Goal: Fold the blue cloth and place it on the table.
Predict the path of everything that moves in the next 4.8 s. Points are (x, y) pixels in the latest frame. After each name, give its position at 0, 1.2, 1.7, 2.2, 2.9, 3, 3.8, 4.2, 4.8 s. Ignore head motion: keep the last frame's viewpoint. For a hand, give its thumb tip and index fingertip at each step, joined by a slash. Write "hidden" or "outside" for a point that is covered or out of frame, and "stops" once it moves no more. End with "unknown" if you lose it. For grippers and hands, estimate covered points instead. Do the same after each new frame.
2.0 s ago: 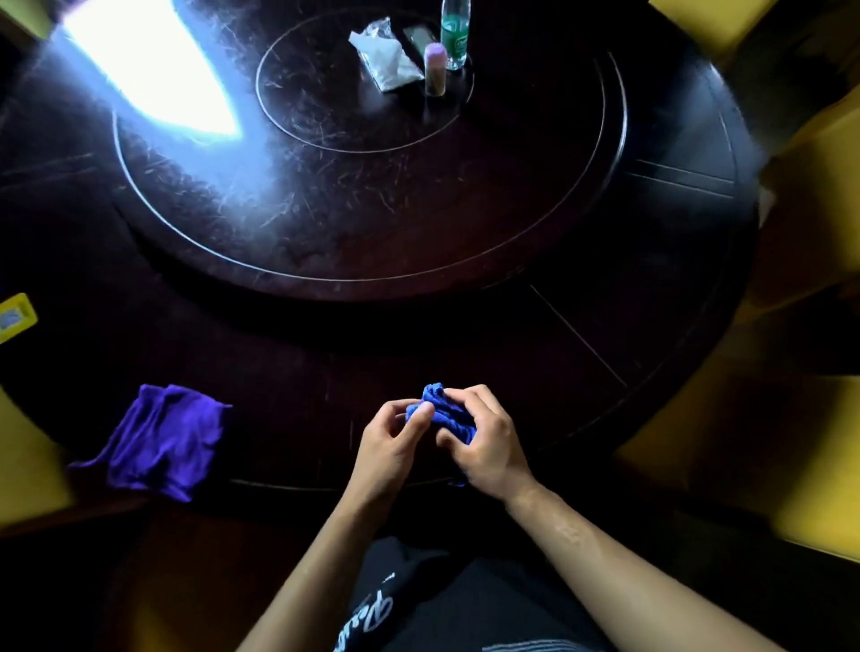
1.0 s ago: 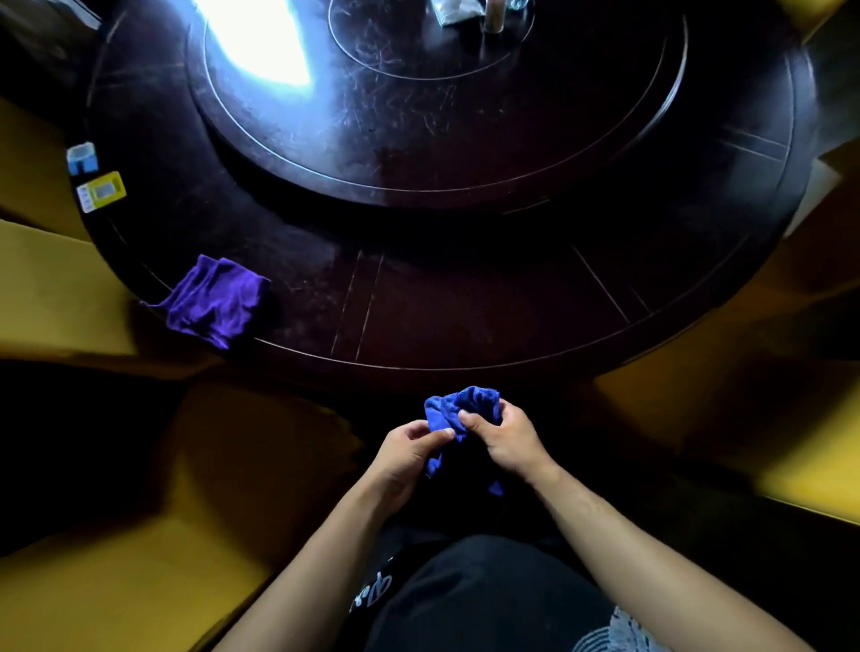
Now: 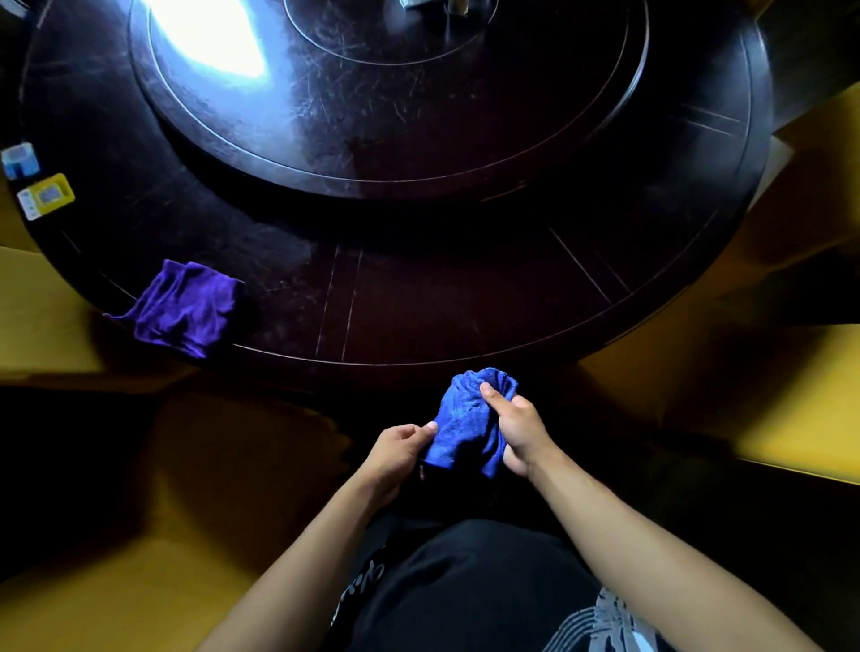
blue cloth: (468, 422) (453, 411) (439, 416) (453, 429) (437, 424) (432, 426) (348, 374) (303, 340) (295, 338)
left hand: (437, 424)/(436, 445) (436, 405)/(442, 412) (412, 414)/(410, 418) (428, 425)/(425, 428) (414, 426)/(404, 423) (408, 424)/(405, 425) (314, 359)/(306, 361) (265, 309)/(253, 315) (236, 323)/(239, 314)
right hand: (481, 387)/(472, 389) (468, 398)/(459, 398) (464, 398)/(457, 402) (478, 407)/(472, 414) (456, 401)/(450, 413) (451, 401)/(447, 413) (364, 355)/(354, 359) (316, 322)/(305, 320) (322, 337)/(328, 329)

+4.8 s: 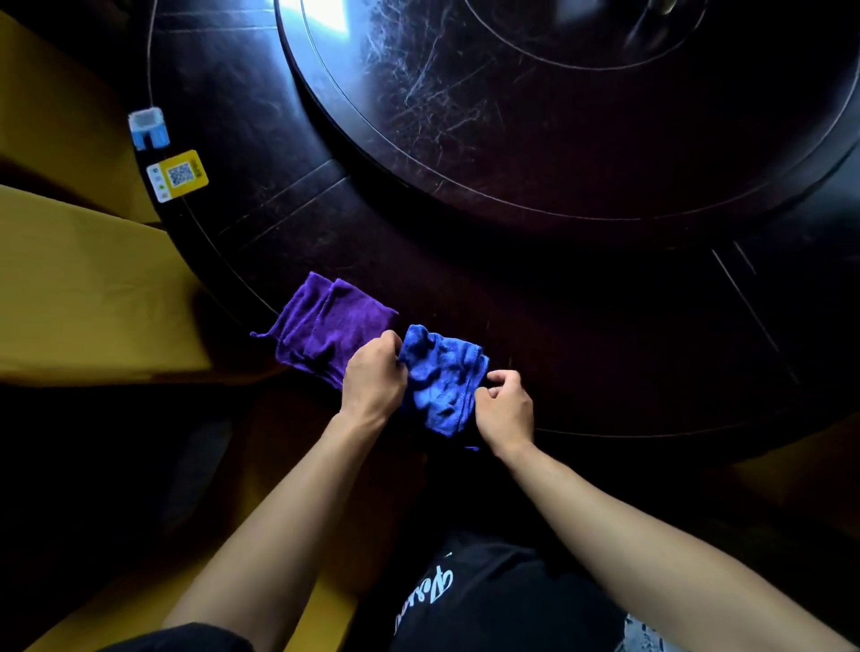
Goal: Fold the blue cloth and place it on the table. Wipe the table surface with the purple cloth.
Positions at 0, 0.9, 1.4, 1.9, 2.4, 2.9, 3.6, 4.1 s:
blue cloth: (441, 379) (431, 394) stops
purple cloth: (329, 327) (334, 330) (387, 270) (386, 254) (468, 257) (536, 293) (610, 304) (583, 328)
left hand: (395, 365)/(398, 354) (314, 341)/(297, 348) (352, 299)/(352, 289) (333, 305)/(308, 285) (340, 303)/(309, 285) (339, 306)/(324, 281) (504, 288)/(503, 270) (500, 283)/(503, 263)
right hand: (484, 391)/(487, 380) (365, 321)/(377, 305) (424, 257)/(430, 242) (363, 281)/(371, 257) (458, 256)/(466, 247) (525, 287)/(535, 276) (594, 291)/(602, 285) (586, 332)/(582, 307)

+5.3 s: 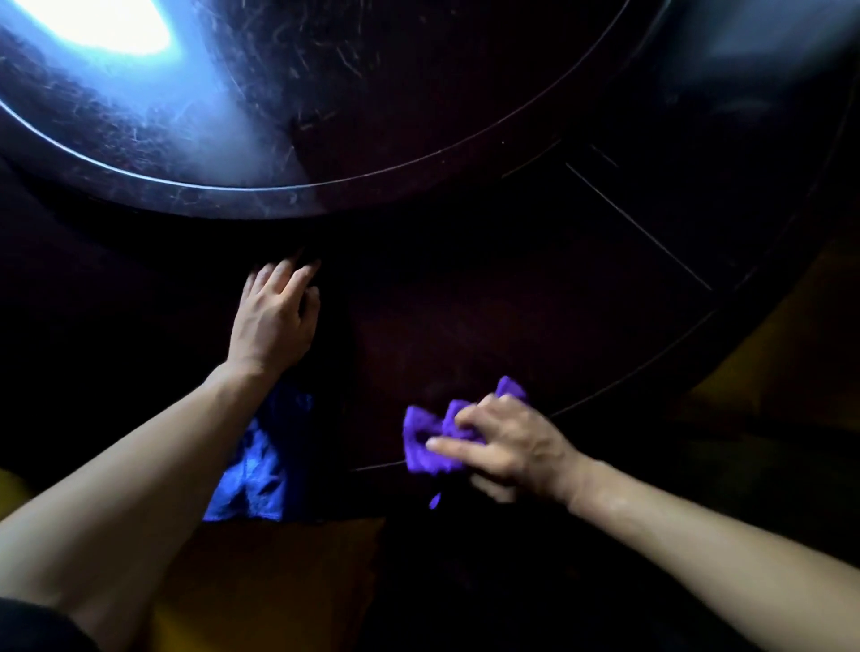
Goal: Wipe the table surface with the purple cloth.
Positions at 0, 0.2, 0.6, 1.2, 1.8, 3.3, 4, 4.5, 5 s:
purple cloth: (460, 428) (610, 309) (530, 379) (540, 340) (648, 210) (699, 178) (593, 231) (712, 82) (699, 159)
left hand: (306, 287)/(307, 265) (323, 287)/(321, 264) (434, 265)/(423, 239) (436, 265)/(423, 245) (436, 266)/(419, 247) (443, 267)/(422, 247) (444, 264)/(427, 245) (544, 200)/(543, 172) (536, 202)/(538, 178)
right hand: (470, 445)/(447, 411) (585, 311)/(593, 284) (540, 391)/(531, 351) (537, 360)/(533, 323) (611, 227)/(616, 211) (693, 173)/(701, 157) (597, 244)/(591, 220) (705, 66)/(711, 77) (714, 151)/(711, 135)

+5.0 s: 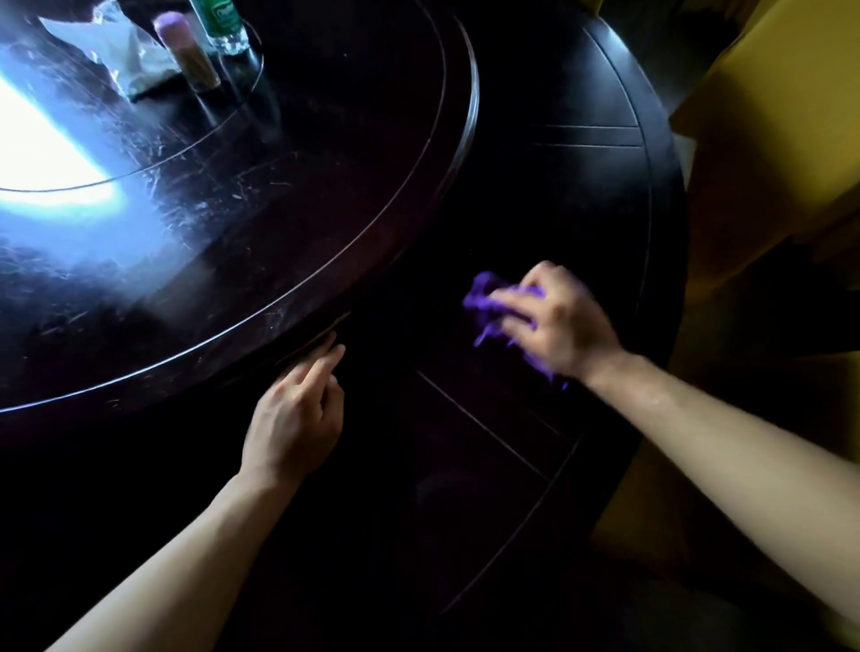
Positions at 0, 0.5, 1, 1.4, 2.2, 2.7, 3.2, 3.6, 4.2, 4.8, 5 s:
purple cloth: (508, 312) (467, 466) (399, 437) (383, 413) (363, 510) (316, 605) (251, 604) (103, 426) (8, 309) outside outside
left hand: (330, 380)/(340, 349) (331, 382)/(341, 351) (301, 381)/(325, 363) (94, 531)/(108, 493) (87, 543)/(89, 506) (90, 542)/(92, 504) (73, 544)/(88, 505) outside outside outside outside
right hand: (517, 306)/(516, 286) (461, 502)/(445, 461) (360, 506)/(365, 480) (363, 410)/(372, 392) (334, 542)/(345, 499) (300, 624)/(302, 571) outside/(228, 606) (74, 410)/(92, 379) outside/(1, 334) outside outside

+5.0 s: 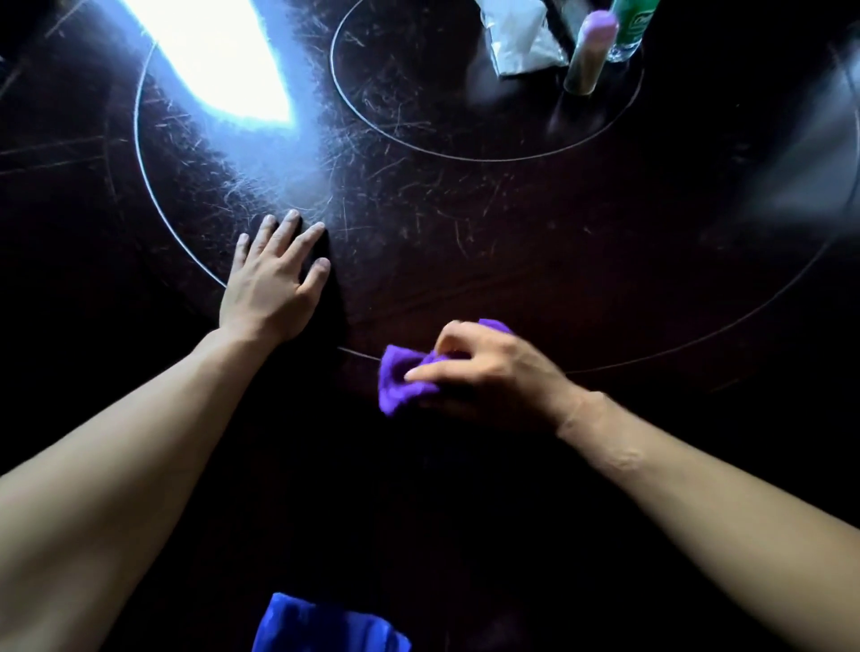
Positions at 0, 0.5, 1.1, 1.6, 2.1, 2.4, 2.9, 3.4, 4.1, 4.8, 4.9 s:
purple cloth: (427, 372) (469, 366) (534, 307) (698, 255) (624, 279) (553, 295) (596, 336) (613, 460) (728, 492) (813, 534) outside
left hand: (323, 264)/(318, 226) (431, 267)/(423, 243) (448, 278)/(439, 248) (442, 279)/(436, 245) (437, 278)/(433, 246) (451, 278)/(443, 248) (464, 279)/(463, 271) (472, 493)/(478, 452) (493, 539)/(475, 487) stops
right hand: (437, 373)/(429, 357) (464, 377)/(457, 355) (508, 322)/(515, 307) (675, 245)/(684, 244) (625, 250)/(634, 236) (531, 333)/(527, 312) (573, 342)/(582, 327) (577, 465)/(580, 446) (709, 490)/(707, 462) (831, 531)/(827, 500) outside/(856, 471)

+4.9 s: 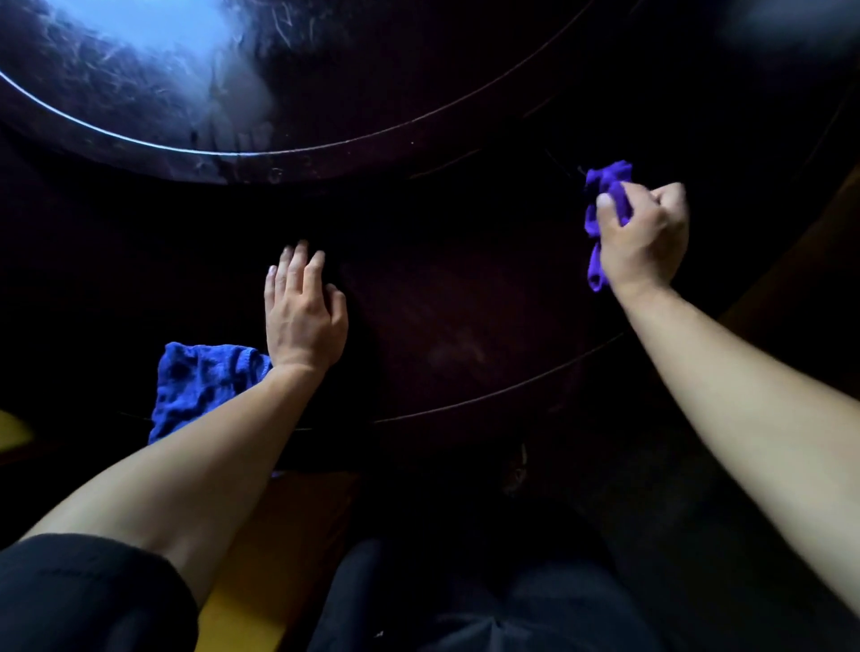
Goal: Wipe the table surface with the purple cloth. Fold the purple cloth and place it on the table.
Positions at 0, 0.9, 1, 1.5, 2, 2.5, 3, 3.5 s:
purple cloth: (610, 212) (442, 392) (433, 393) (347, 368) (252, 380) (127, 364) (42, 373) (87, 371)
left hand: (328, 289)/(314, 254) (413, 389)/(424, 411) (443, 407)/(447, 415) (372, 408)/(361, 375) (222, 406)/(237, 384) (73, 371)/(116, 332) (31, 401)/outside (114, 432)/(82, 426)
right hand: (603, 196)/(614, 187) (438, 368)/(437, 371) (434, 368)/(423, 375) (381, 345)/(381, 369) (272, 374)/(260, 361) (117, 322)/(127, 369) (75, 349)/(39, 335) (139, 348)/(120, 324)

